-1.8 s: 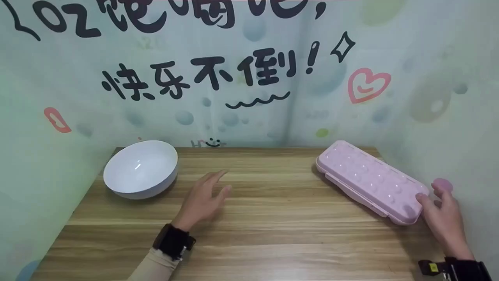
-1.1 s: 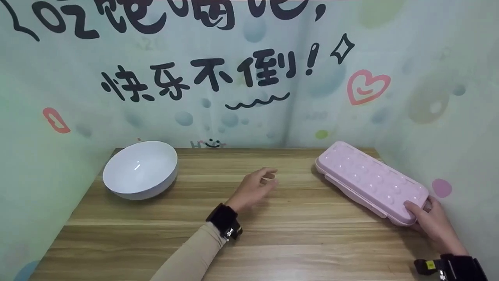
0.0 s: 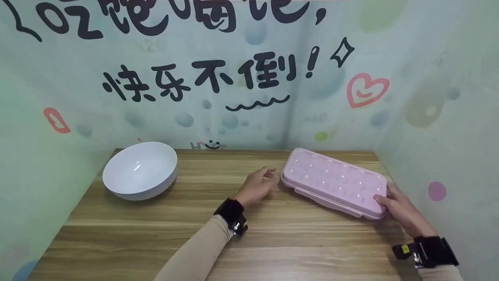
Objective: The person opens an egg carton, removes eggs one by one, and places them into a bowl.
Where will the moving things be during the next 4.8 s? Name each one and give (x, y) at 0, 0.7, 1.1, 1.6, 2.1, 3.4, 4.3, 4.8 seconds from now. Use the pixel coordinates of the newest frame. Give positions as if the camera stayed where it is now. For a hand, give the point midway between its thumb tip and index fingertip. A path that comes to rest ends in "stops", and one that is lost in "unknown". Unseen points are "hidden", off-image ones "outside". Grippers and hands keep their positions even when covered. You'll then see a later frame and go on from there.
pink egg carton: (334, 183) (313, 183) (305, 183) (299, 185) stops
left hand: (276, 168) (265, 166) (259, 171) (254, 178) (252, 181) (233, 166) (101, 155) (102, 168)
right hand: (379, 180) (355, 176) (347, 172) (341, 171) (340, 173) (333, 160) (237, 163) (228, 170)

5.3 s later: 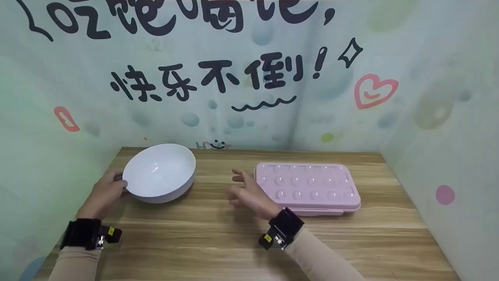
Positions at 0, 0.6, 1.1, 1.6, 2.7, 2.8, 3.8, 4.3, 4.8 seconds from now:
white bowl: (159, 173) (184, 180) (199, 183) (204, 183) (209, 182) stops
left hand: (126, 170) (151, 173) (165, 174) (172, 174) (177, 165) (185, 164) (283, 198) (286, 190) (285, 191)
right hand: (228, 174) (224, 176) (228, 177) (232, 179) (249, 177) (262, 176) (324, 201) (327, 194) (327, 194)

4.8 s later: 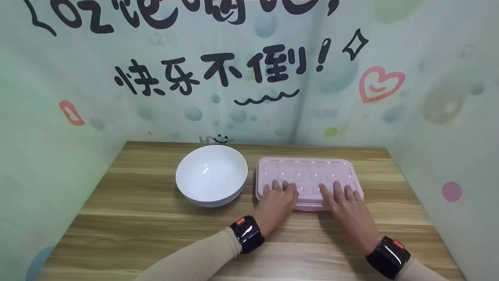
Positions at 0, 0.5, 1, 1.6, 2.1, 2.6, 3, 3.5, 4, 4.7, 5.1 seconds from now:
pink egg carton: (308, 183) (308, 183) (308, 184) (309, 183) (310, 180) (311, 179) (311, 179) (311, 174) (309, 167) (307, 161) (307, 160)
left hand: (288, 184) (289, 182) (288, 182) (284, 188) (264, 181) (264, 184) stops
right hand: (330, 187) (330, 187) (328, 187) (332, 192) (344, 185) (357, 171) (360, 168) (365, 142) (359, 125) (348, 118) (344, 119)

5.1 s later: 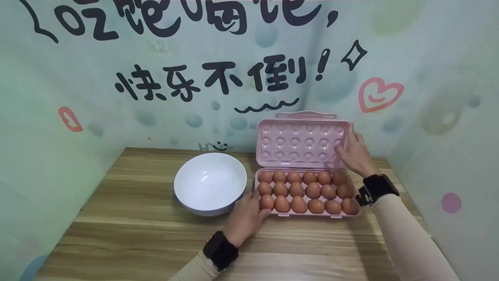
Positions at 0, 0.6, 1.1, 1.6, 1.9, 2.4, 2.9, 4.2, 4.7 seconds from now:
brown egg: (267, 202) (267, 202) (267, 202) (267, 202) (267, 202) (267, 202) (265, 202) (267, 175) (263, 179)
left hand: (264, 194) (264, 193) (263, 193) (268, 190) (261, 174) (239, 163) (231, 161) (266, 172) (265, 173)
right hand: (343, 129) (341, 133) (350, 136) (339, 154) (307, 175) (267, 192) (265, 195) (268, 166) (265, 170)

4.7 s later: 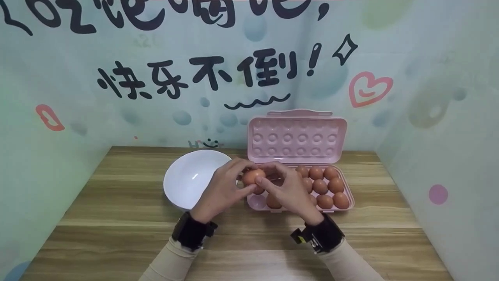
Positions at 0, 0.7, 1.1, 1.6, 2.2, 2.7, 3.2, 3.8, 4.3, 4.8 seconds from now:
brown egg: (254, 177) (223, 167) (201, 169) (194, 185) (191, 191) (194, 197) stops
brown egg: (274, 201) (274, 201) (274, 201) (274, 201) (274, 201) (274, 201) (274, 201) (274, 201) (273, 200) (274, 189)
left hand: (257, 171) (226, 162) (205, 165) (195, 179) (191, 184) (200, 178) (227, 172) (239, 178) stops
right hand: (256, 168) (270, 174) (275, 175) (275, 175) (275, 176) (274, 177) (274, 186) (267, 192) (271, 198) (270, 185)

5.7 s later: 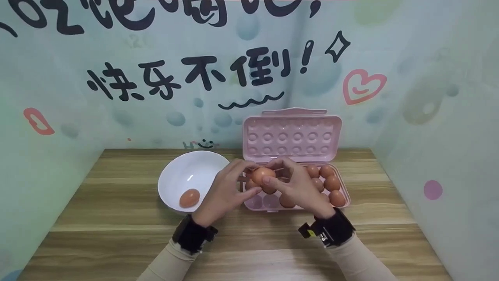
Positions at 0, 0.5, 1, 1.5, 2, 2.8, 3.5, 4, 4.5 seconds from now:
brown egg: (264, 176) (260, 181) (241, 175) (211, 172) (201, 188) (203, 194) (210, 186) (210, 186) hidden
left hand: (258, 172) (260, 176) (240, 169) (211, 168) (201, 181) (203, 187) (213, 180) (228, 168) (246, 175)
right hand: (263, 167) (259, 174) (274, 169) (279, 173) (281, 173) (281, 175) (281, 178) (285, 181) (283, 190)

